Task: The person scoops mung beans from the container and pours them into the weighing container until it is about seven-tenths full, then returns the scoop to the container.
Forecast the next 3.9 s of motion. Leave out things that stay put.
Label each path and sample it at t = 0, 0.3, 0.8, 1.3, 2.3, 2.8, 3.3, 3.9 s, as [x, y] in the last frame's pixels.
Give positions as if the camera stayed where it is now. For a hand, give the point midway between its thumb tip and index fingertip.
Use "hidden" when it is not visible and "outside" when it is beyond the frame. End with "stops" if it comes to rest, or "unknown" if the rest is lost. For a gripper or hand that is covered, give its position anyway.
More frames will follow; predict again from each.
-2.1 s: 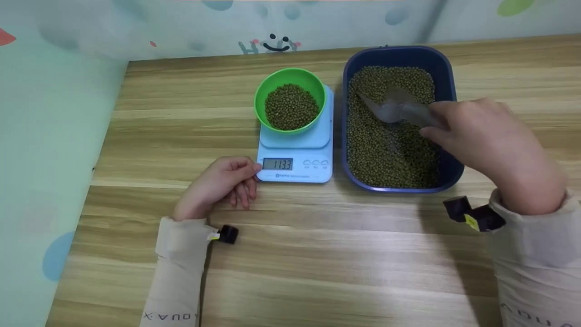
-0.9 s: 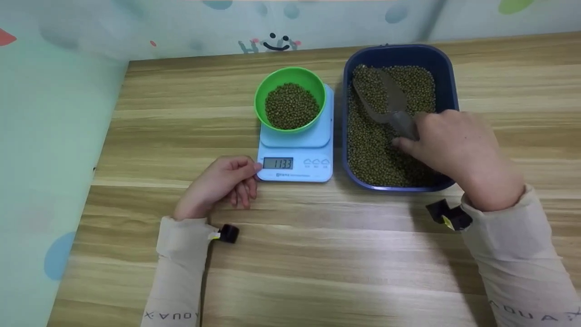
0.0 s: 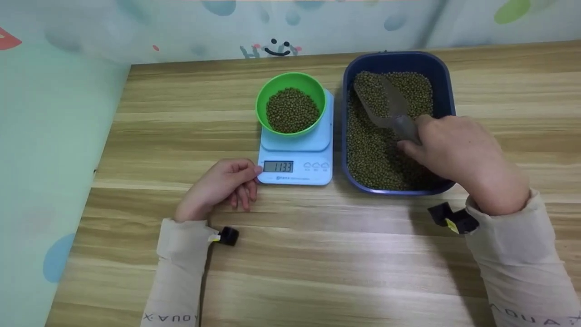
clear plastic scoop: [389, 109] [396, 104] [412, 94] [425, 79] [385, 66] [363, 67] [356, 83] [348, 94]
right hand: [412, 137] [419, 135] [436, 130] [448, 120] [424, 105] [409, 88] [399, 92] [385, 99]

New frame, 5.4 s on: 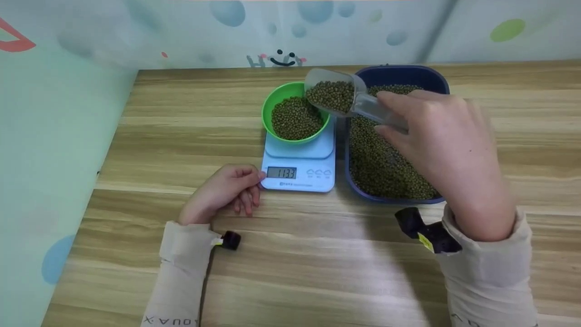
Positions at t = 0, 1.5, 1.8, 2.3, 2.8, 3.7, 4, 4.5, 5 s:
clear plastic scoop: [348, 98] [334, 104] [328, 106] [328, 105] [326, 105] [328, 98] [332, 94] [331, 95] [328, 90]
right hand: [377, 108] [364, 114] [357, 115] [355, 116] [353, 116] [355, 108] [356, 103] stops

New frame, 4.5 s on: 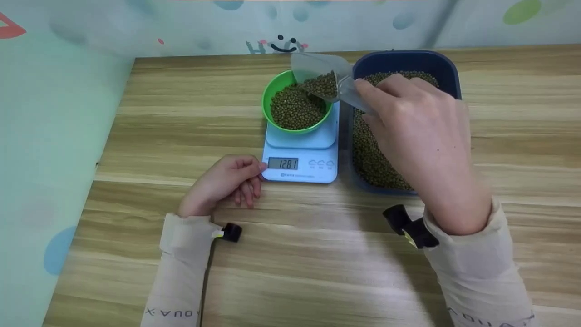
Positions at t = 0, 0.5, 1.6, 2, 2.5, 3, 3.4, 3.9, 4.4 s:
clear plastic scoop: [334, 83] [330, 78] [317, 82] [319, 80] [321, 81] [321, 81] [338, 72] [416, 82] [444, 146]
right hand: [363, 89] [361, 87] [350, 88] [353, 87] [354, 86] [350, 84] [377, 86] [457, 88] [482, 128]

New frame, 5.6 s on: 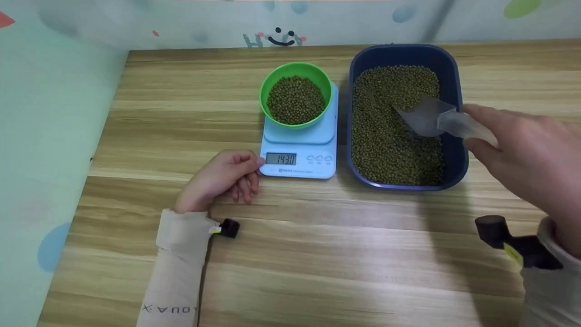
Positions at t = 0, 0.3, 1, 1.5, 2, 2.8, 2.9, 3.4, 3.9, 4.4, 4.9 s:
clear plastic scoop: [436, 120] [427, 108] [399, 105] [391, 105] [391, 106] [396, 97] [403, 89] [400, 68] [384, 59] [355, 21] [353, 64]
right hand: [462, 117] [461, 113] [424, 121] [408, 142] [406, 143] [418, 128] [421, 122] [433, 112] [417, 91] [395, 49] [400, 68]

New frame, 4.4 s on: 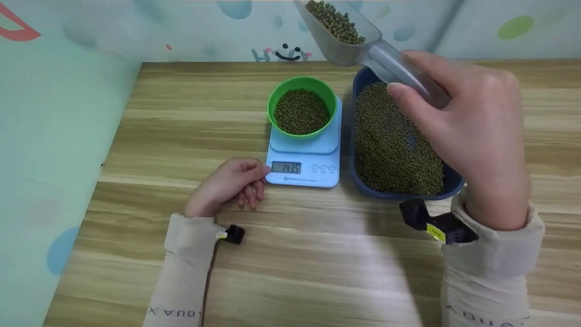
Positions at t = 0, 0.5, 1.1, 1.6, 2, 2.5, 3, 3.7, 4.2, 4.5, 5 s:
clear plastic scoop: [360, 42] [358, 80] [362, 94] [365, 95] [368, 94] [369, 93] [361, 96] [355, 92] [347, 96] [338, 100] [336, 101]
right hand: [396, 67] [401, 84] [400, 92] [400, 95] [401, 94] [401, 93] [399, 93] [395, 89] [384, 93] [377, 97] [375, 99]

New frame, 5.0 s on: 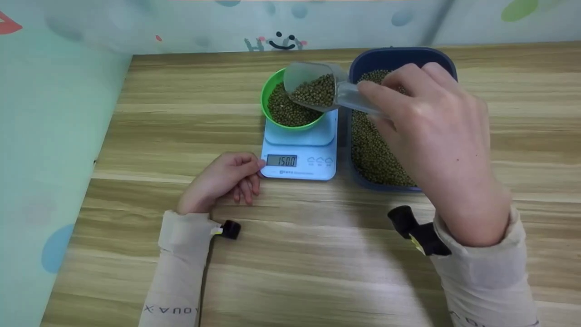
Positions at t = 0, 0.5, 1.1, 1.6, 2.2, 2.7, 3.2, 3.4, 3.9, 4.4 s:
clear plastic scoop: [330, 90] [333, 88] [337, 75] [342, 70] [328, 78] [320, 82] [320, 82] [326, 80] [336, 74] [334, 73]
right hand: [370, 88] [373, 84] [377, 76] [384, 68] [368, 72] [359, 75] [361, 77] [363, 74] [370, 69] [370, 68]

